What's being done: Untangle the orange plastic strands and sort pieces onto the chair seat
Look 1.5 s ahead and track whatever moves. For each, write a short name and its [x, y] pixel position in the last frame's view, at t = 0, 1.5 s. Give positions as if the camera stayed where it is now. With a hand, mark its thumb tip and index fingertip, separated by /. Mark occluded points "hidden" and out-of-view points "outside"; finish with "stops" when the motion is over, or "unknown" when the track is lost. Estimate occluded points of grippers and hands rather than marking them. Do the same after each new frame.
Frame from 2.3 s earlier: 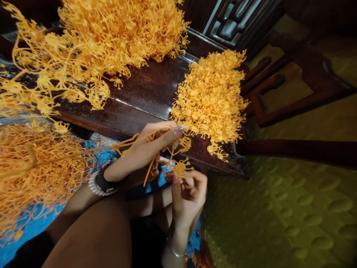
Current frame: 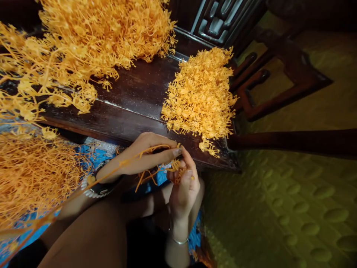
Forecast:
long orange plastic strand: [142, 155] [151, 161]
handful of orange plastic flower pieces: [177, 175] [179, 198]
left hand: [182, 149]/[166, 162] [181, 129]/[165, 146]
right hand: [187, 166]/[181, 151] [186, 187]/[177, 204]

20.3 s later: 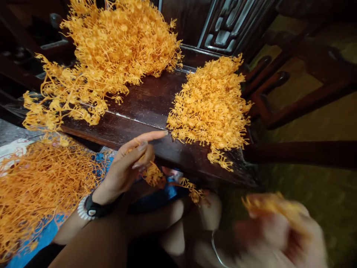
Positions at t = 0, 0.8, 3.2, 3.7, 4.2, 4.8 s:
orange plastic strand with flower pieces: [156, 176] [156, 171] [167, 172] [188, 217] [145, 184] [158, 182]
handful of orange plastic flower pieces: [276, 212] [222, 157] hidden hidden hidden hidden
small orange plastic flower pieces: hidden hidden hidden hidden [263, 181] [213, 148]
left hand: [147, 142]/[164, 133] [144, 141]/[163, 128] [164, 165]/[176, 152] [178, 217]/[177, 219] [144, 178]/[154, 184] [143, 156]/[153, 157]
right hand: [241, 189]/[212, 187] [208, 158]/[235, 138] [172, 174]/[166, 154] [205, 221]/[194, 209] [227, 173]/[224, 148] [204, 150]/[229, 140]

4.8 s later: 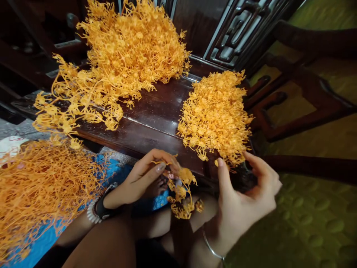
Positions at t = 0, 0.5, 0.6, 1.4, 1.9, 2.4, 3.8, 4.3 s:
orange plastic strand with flower pieces: [180, 190] [190, 193] [193, 201] hidden hidden hidden hidden outside
left hand: [163, 164]/[174, 165] [206, 150]/[223, 149] [207, 154]/[218, 135] unknown
right hand: [218, 160]/[241, 151] [203, 184]/[210, 173] [212, 187]/[209, 186] unknown

